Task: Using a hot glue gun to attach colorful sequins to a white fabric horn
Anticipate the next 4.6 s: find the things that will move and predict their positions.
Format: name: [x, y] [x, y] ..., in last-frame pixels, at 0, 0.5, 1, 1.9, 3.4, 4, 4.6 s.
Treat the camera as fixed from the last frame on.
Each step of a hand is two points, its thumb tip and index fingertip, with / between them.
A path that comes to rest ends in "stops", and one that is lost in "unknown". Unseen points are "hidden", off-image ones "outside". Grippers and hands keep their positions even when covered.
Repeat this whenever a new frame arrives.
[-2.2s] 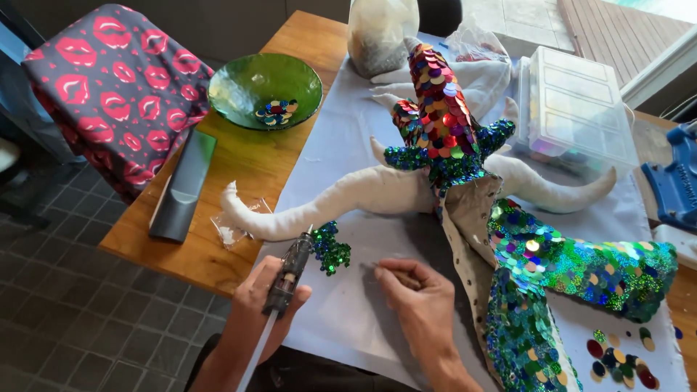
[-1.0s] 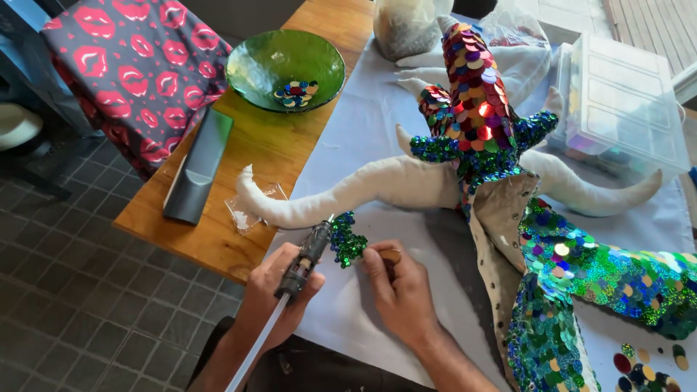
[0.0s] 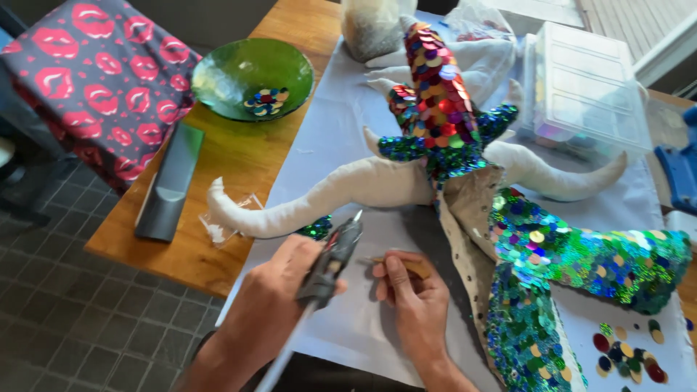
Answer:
black hot glue gun: [330, 261] [321, 243] [322, 229] [325, 200] [312, 216] stops
wooden-handled pick tool: [405, 266] [432, 275] [370, 255] [387, 248] [394, 253] [379, 258] [399, 250]
left hand: [346, 285]/[330, 251] [337, 265]/[311, 246] [255, 317]/[278, 294] [347, 214]/[333, 197] [327, 233]/[326, 215] stops
right hand: [391, 260]/[386, 259] [418, 267]/[411, 268] [355, 259]/[351, 257] [372, 246]/[365, 249] [379, 249]/[371, 254] [363, 256]/[359, 259] [386, 246]/[381, 251]

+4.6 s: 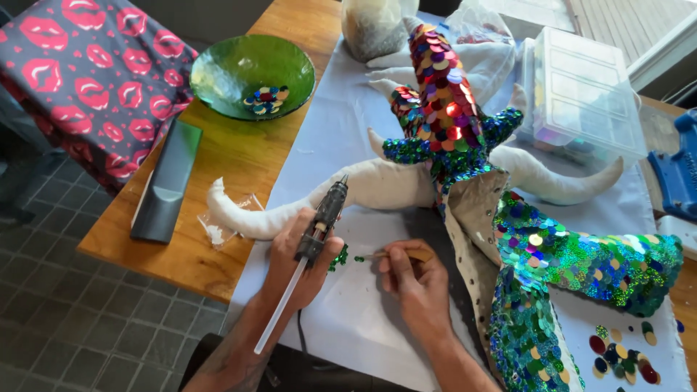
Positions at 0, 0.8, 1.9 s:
black hot glue gun: [322, 223] [330, 263] [334, 309]
wooden-handled pick tool: [405, 253] [409, 282] [391, 293]
left hand: [339, 239]/[336, 220] [362, 284]/[353, 276] [353, 325]/[363, 329]
right hand: [393, 248]/[387, 254] [417, 291]/[412, 280] [397, 312]/[391, 286]

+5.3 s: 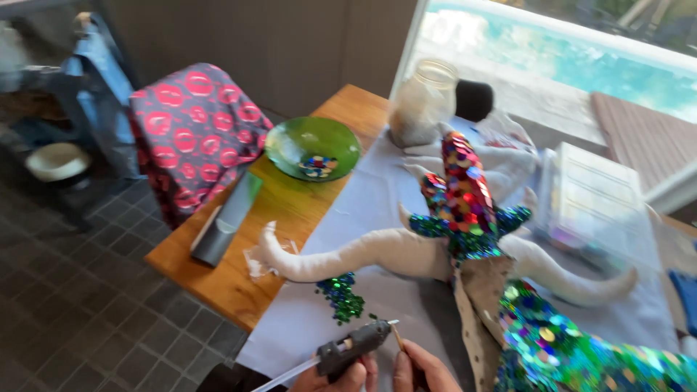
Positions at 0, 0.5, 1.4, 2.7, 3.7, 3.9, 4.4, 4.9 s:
wooden-handled pick tool: [400, 342] [403, 344] [399, 339] [397, 325] [396, 331] [394, 337] [397, 343] [397, 333]
left hand: [365, 364]/[373, 366] [362, 367]/[373, 371] [365, 366]/[370, 384] [367, 371]/[368, 388] [367, 364]/[365, 388] [360, 363]/[366, 379] [362, 367]/[372, 374] [365, 369]/[370, 382]
right hand: [403, 353]/[400, 342] [410, 353]/[401, 343] [401, 349]/[400, 341] [396, 340]/[398, 328] [397, 347]/[398, 342] [396, 353]/[396, 350] [398, 363]/[399, 360] [397, 350]/[397, 346]

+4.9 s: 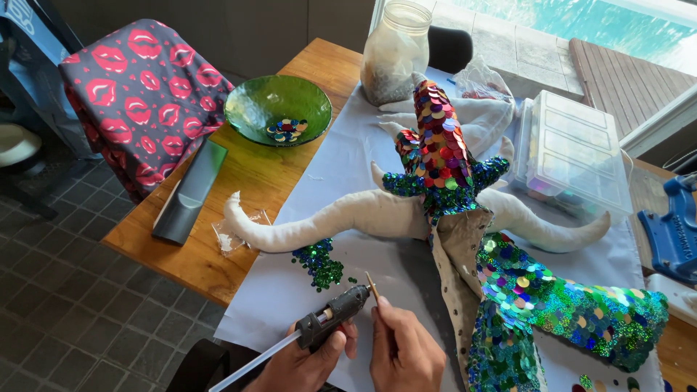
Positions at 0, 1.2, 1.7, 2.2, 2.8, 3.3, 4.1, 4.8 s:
wooden-handled pick tool: [376, 295] [377, 298] [376, 301] [378, 297] [383, 309] [380, 293] [379, 300] [376, 301]
right hand: [375, 312]/[376, 308] [378, 316]/[376, 309] [381, 327]/[378, 315] [378, 313]/[373, 308] [386, 334]/[375, 323] [391, 325]/[388, 304] [387, 332]/[378, 310] [375, 322]/[381, 303]

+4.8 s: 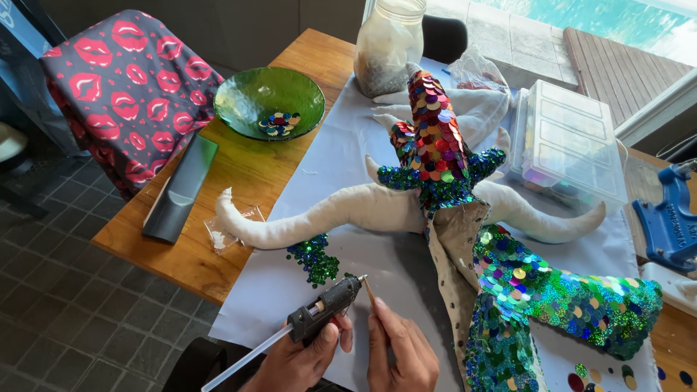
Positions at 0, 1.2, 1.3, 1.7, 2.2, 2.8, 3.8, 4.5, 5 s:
black hot glue gun: [323, 308] [325, 308] [326, 308] [325, 307] [325, 307] [323, 306] [325, 307] [321, 307] [305, 308]
wooden-handled pick tool: [371, 297] [374, 304] [373, 302] [374, 298] [372, 296] [371, 292] [376, 294] [403, 325] [398, 293]
left hand: [336, 326]/[347, 330] [336, 325]/[348, 329] [337, 325]/[348, 329] [336, 325]/[349, 328] [336, 326]/[346, 330] [334, 326]/[347, 327] [337, 324]/[345, 331] [332, 325]/[345, 328] [319, 324]/[325, 321]
right hand: [371, 319]/[377, 299] [375, 317]/[376, 303] [377, 316]/[375, 303] [382, 311]/[373, 298] [380, 308]/[366, 302] [380, 302]/[366, 303] [374, 307]/[375, 298] [394, 311]/[398, 304] [384, 289]/[385, 283]

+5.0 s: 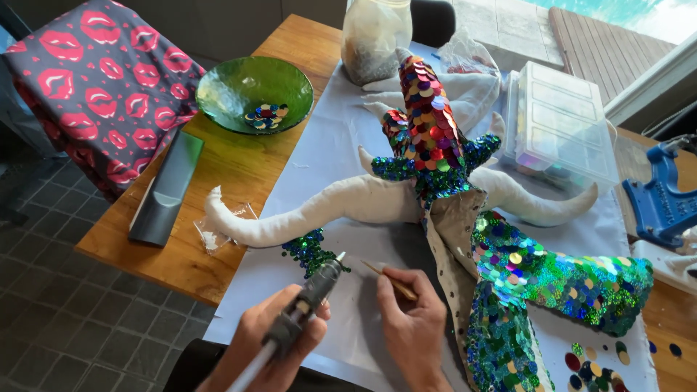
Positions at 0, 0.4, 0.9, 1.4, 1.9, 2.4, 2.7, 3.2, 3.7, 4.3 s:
black hot glue gun: [304, 306] [370, 243] [388, 225] [386, 222] [385, 222] [371, 241] [283, 284] [275, 284] [283, 285] [285, 285]
wooden-handled pick tool: [396, 284] [396, 296] [396, 294] [396, 293] [396, 294] [400, 291] [389, 288] [372, 268] [375, 271] [390, 225]
small green sequin: hidden hidden hidden hidden hidden hidden [349, 270] [349, 270] [349, 270] [381, 207]
left hand: [319, 322]/[325, 318] [358, 261]/[356, 248] [368, 226]/[369, 222] [363, 220]/[365, 222] [358, 220]/[361, 226] [374, 257]/[367, 231] [305, 295]/[308, 277] [294, 290]/[295, 286] [299, 296]/[302, 283] [304, 296]/[305, 283]
right hand: [382, 280]/[383, 274] [381, 288]/[382, 280] [382, 286]/[380, 282] [382, 287]/[381, 281] [384, 288]/[381, 281] [389, 288]/[392, 281] [373, 286]/[373, 274] [374, 265]/[370, 268] [365, 267]/[362, 269] [390, 236]/[390, 225]

